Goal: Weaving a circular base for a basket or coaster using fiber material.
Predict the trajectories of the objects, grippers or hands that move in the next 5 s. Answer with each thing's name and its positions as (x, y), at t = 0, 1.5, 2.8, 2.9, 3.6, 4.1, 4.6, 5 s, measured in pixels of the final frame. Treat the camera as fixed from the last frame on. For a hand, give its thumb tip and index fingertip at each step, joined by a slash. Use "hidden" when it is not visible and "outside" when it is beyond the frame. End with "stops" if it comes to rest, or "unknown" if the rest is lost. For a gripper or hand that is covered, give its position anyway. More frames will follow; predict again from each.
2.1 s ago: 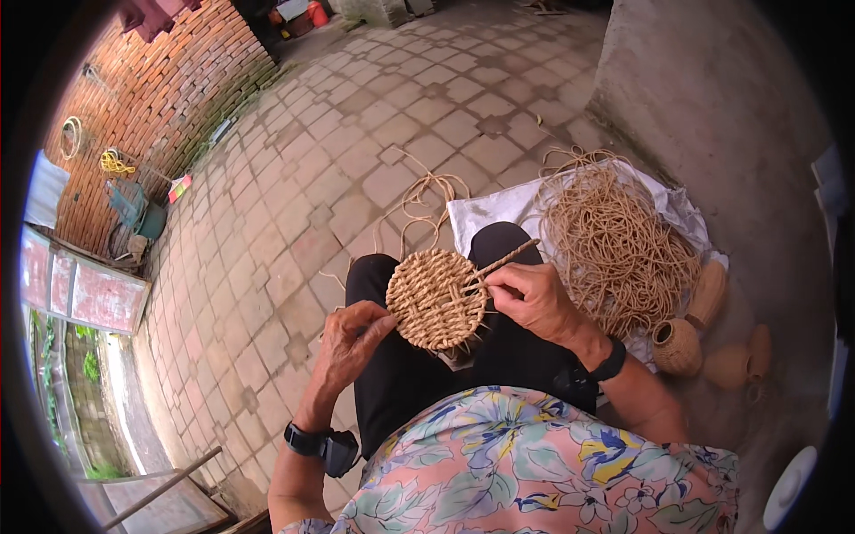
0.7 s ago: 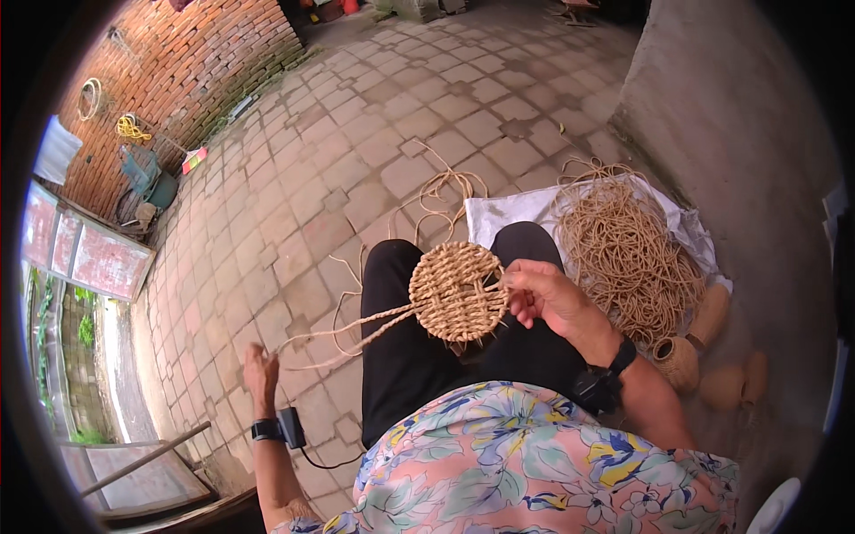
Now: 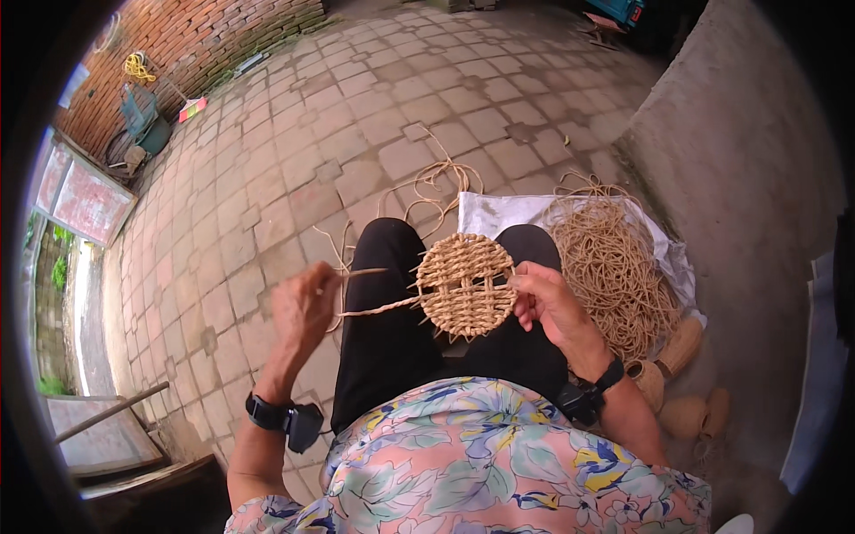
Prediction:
round woven straw basket base: (466, 286) (459, 288) (470, 275) (467, 275) (464, 274) (465, 287) (459, 286) (449, 283)
twisted straw weaving cord: (371, 310) (329, 306) (368, 293) (364, 296) (374, 283) (441, 249) (426, 269) (402, 283)
left hand: (347, 284)/(343, 283) (405, 302)/(398, 317) (410, 293)/(413, 308) (408, 294)/(409, 312) (405, 296)/(413, 301) (445, 282)/(437, 248) (426, 284)/(418, 279) (405, 290)/(397, 282)
right hand: (510, 275)/(511, 288) (485, 302)/(470, 295) (414, 314)/(416, 298) (412, 313)/(408, 296) (423, 309)/(417, 294) (474, 248)/(467, 233) (458, 270)/(459, 258) (448, 283)/(454, 278)

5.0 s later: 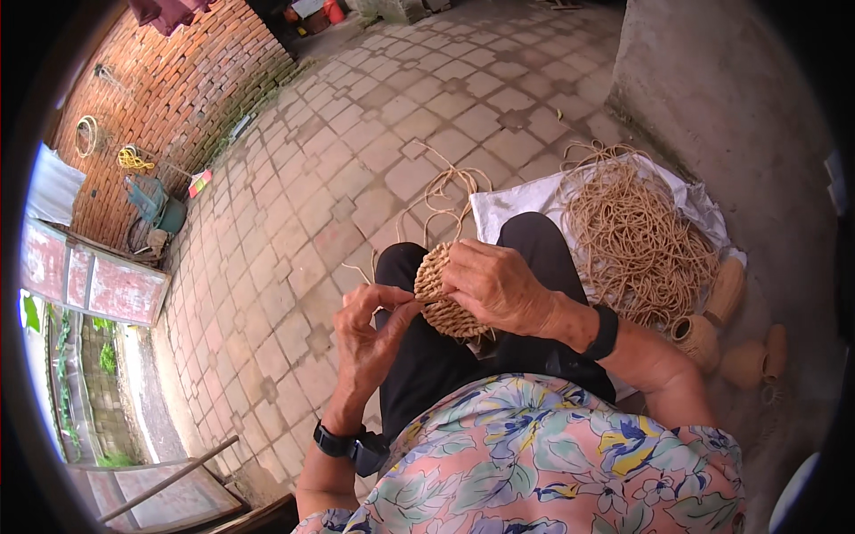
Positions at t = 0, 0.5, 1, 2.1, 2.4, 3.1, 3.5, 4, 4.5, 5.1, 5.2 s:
twisted straw weaving cord: (412, 302) (416, 309) (411, 300) (426, 265) (475, 260) (521, 268) (507, 245) (500, 267) (499, 278) (534, 292) (531, 292)
left hand: (416, 307)/(407, 302) (426, 310)/(422, 306) (428, 304)/(425, 301) (456, 274)/(457, 268) (473, 259)/(471, 256) (464, 243)/(467, 240) (489, 267)/(485, 252) (465, 284)/(464, 274) (480, 281)/(476, 268) (454, 259)/(461, 244) (455, 258)/(463, 243)
right hand: (455, 291)/(458, 285) (467, 277)/(472, 271) (535, 227)/(493, 235) (521, 246)/(508, 233) (481, 282)/(489, 268) (536, 267)/(549, 267) (521, 255)/(530, 248) (505, 272)/(509, 269) (503, 281)/(501, 282) (544, 280)/(541, 293) (538, 295)/(537, 305)

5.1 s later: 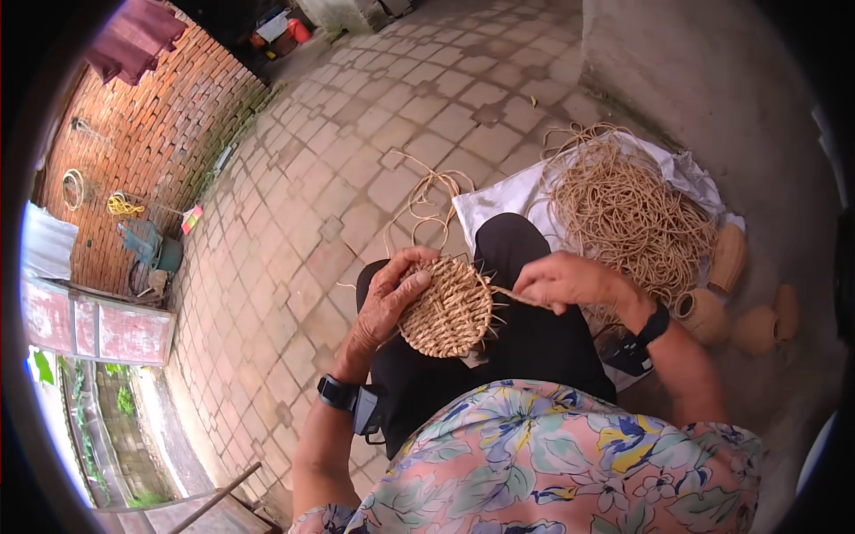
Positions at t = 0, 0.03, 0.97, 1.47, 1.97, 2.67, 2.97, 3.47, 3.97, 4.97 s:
twisted straw weaving cord: (514, 296) (512, 297) (524, 265) (579, 319) (507, 280) (498, 282) (518, 285) (516, 250) (519, 257) (554, 273)
left hand: (426, 275)/(434, 259) (427, 275)/(435, 257) (432, 279)/(441, 259) (427, 276)/(442, 256) (465, 312)/(466, 294) (454, 286)/(452, 282) (454, 297)/(460, 289) (471, 282)/(469, 273) (465, 286)/(473, 273) (479, 322)/(470, 286)
right hand: (522, 284)/(523, 296) (518, 300)/(521, 309) (551, 250)/(544, 237) (635, 220)/(637, 220) (519, 283)/(522, 285) (510, 279)/(515, 274) (525, 273)/(526, 269) (492, 279)/(485, 279) (488, 275)/(486, 289) (690, 272)/(699, 262)

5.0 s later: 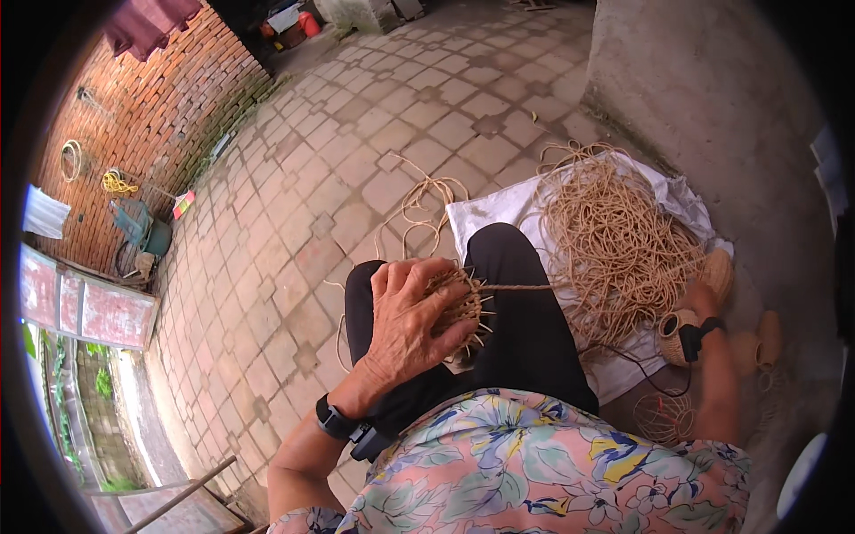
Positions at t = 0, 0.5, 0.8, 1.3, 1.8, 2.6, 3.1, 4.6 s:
twisted straw weaving cord: (540, 287) (501, 276) (464, 285) (449, 281) (466, 282) (467, 282) (464, 272) (497, 269)
left hand: (470, 327)/(464, 291) (469, 329)/(466, 293) (471, 318)/(461, 289) (431, 297)/(421, 292) (454, 299)/(453, 289) (446, 290)/(448, 282) (431, 308)/(435, 300) (383, 318)/(387, 312)
right hand: (675, 292)/(684, 283) (516, 278)/(514, 285) (473, 290)/(479, 291) (469, 289)/(460, 284) (482, 287)/(481, 279) (479, 289)/(478, 279) (468, 291)/(453, 260) (488, 292)/(482, 284)

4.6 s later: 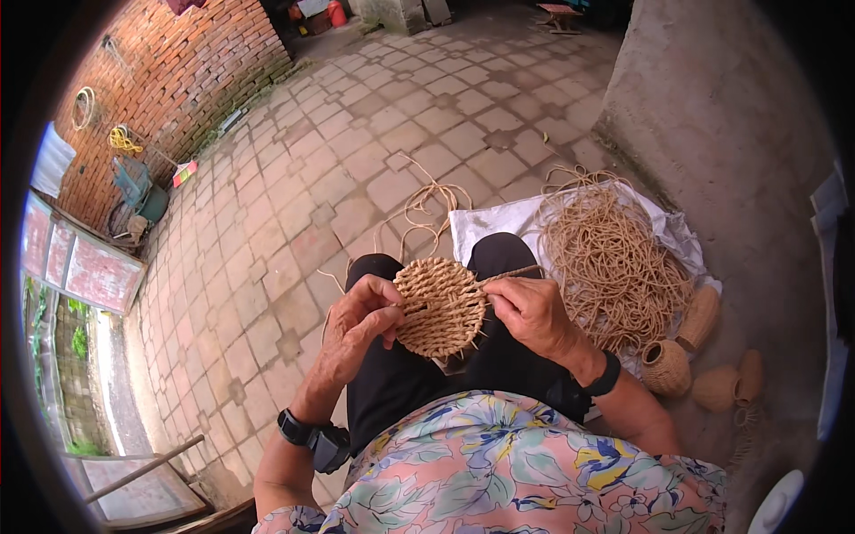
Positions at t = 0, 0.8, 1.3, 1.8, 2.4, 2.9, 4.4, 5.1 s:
twisted straw weaving cord: (508, 274) (367, 305) (396, 303) (413, 329) (416, 335) hidden (408, 322) (355, 321)
left hand: (391, 307)/(395, 301) (332, 313)/(332, 309) (374, 313)/(367, 292) (409, 333)/(424, 318) (423, 338)/(430, 306) (430, 335)/(442, 311) (410, 332)/(412, 317) (314, 326)/(309, 317)
right hand: (494, 296)/(490, 287) (491, 284)/(505, 291) (439, 306)/(425, 288) (466, 305)/(445, 294) (450, 299)/(451, 287) (454, 301)/(455, 297) (412, 315)/(415, 309) (422, 275)/(402, 271)

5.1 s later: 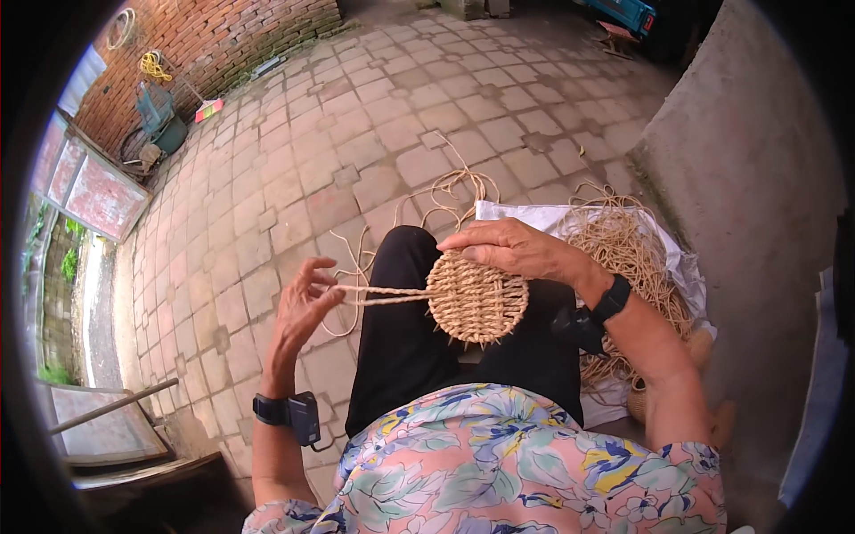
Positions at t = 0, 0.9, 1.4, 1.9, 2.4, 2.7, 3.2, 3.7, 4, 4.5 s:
twisted straw weaving cord: (378, 291) (409, 302) (390, 282) (396, 300) (418, 303) (432, 299) (422, 300) (361, 308) stops
left hand: (333, 289)/(329, 278) (412, 309)/(411, 304) (355, 278)/(357, 286) (374, 301)/(369, 300) (401, 303)/(401, 289) (421, 306)/(415, 301) (410, 303)/(405, 305) (435, 300)/(428, 306) (433, 312)/(441, 307) (435, 309)/(430, 307)
right hand: (465, 259)/(444, 250) (465, 265)/(442, 253) (468, 265)/(444, 254) (469, 266)/(445, 256) (500, 260)/(497, 247) (527, 295)/(517, 291) (502, 293)/(495, 291) (505, 294)/(497, 288) (469, 312)/(462, 301) (464, 326)/(460, 311)

